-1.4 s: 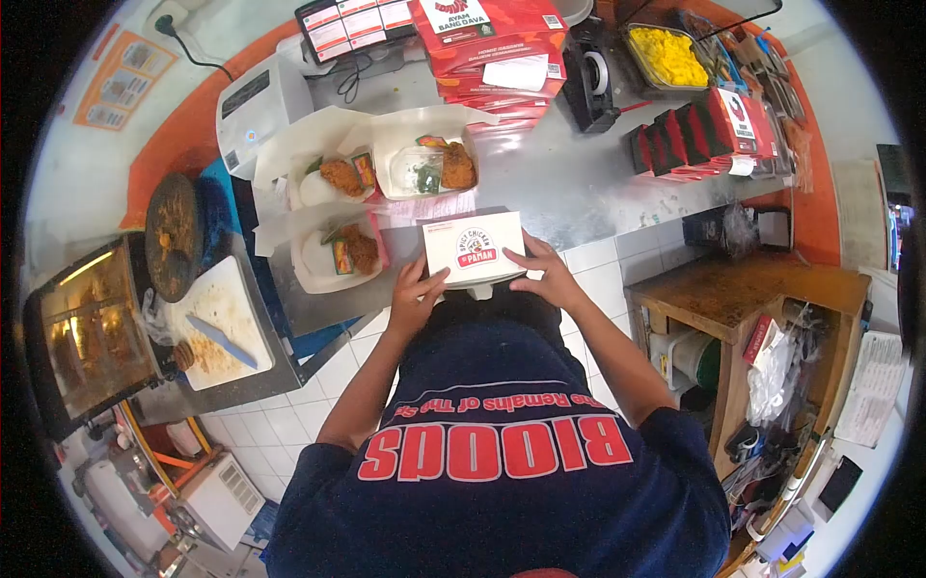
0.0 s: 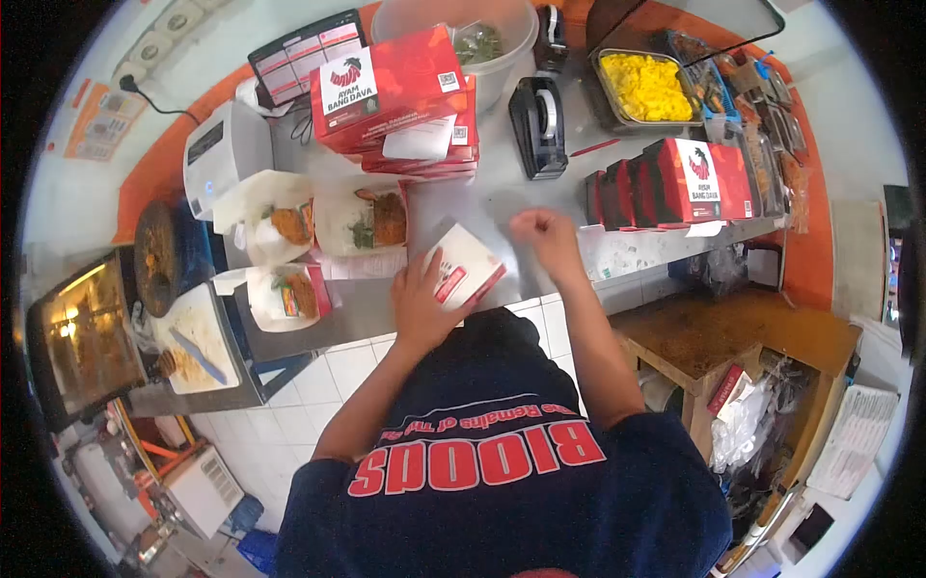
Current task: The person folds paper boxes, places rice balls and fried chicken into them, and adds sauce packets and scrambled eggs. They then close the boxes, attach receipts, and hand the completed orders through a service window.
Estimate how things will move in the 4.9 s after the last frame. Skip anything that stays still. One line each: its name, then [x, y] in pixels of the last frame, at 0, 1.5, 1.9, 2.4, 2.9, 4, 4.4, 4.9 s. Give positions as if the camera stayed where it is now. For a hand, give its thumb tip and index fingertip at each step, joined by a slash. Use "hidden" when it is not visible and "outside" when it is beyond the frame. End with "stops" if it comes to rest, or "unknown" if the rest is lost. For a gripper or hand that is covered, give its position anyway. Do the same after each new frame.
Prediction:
white and red paper meal box: [287, 295] [286, 305] [284, 311] [280, 314] [290, 306] [414, 269] [467, 247] [480, 227]
left hand: [469, 302]/[439, 253] [262, 324]/[257, 321] [253, 329]/[251, 327] [262, 345]/[250, 320] [282, 339]/[267, 313] [419, 315]/[397, 255] [471, 282]/[445, 219] [487, 264]/[456, 201]
right hand: [518, 226]/[518, 220] [316, 301]/[309, 289] [307, 310]/[310, 299] [306, 345]/[297, 302] [327, 325]/[313, 311] [556, 170]/[558, 177] [560, 178]/[564, 184] [487, 246]/[503, 249]

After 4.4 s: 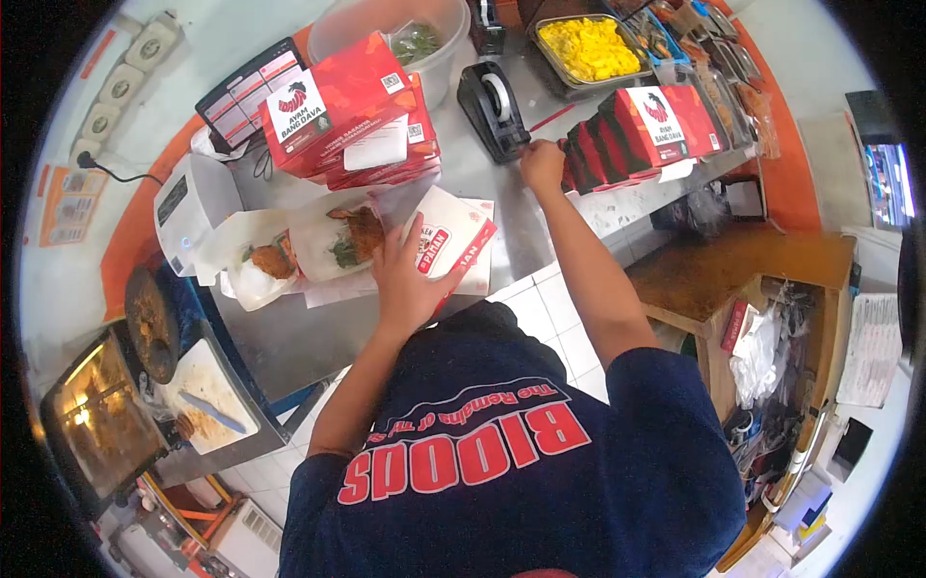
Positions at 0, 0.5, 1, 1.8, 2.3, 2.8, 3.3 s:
white and red paper meal box: [447, 240] [455, 218] [459, 230] [433, 247] stops
paper meal box with rice and fried chicken: [258, 266] [258, 266] [258, 266] [252, 326] [267, 318] [269, 322] [281, 302]
left hand: [459, 273]/[419, 218] [470, 252]/[425, 198] [444, 268]/[401, 217] [222, 359]/[219, 357] [238, 356]/[236, 356] [232, 355]/[230, 359] [232, 329]/[231, 327]
right hand: [523, 155]/[529, 159] [465, 235]/[482, 234] [478, 233]/[500, 221] [246, 303]/[232, 281] [278, 312]/[278, 308] [270, 318]/[278, 312] [289, 298]/[293, 293]

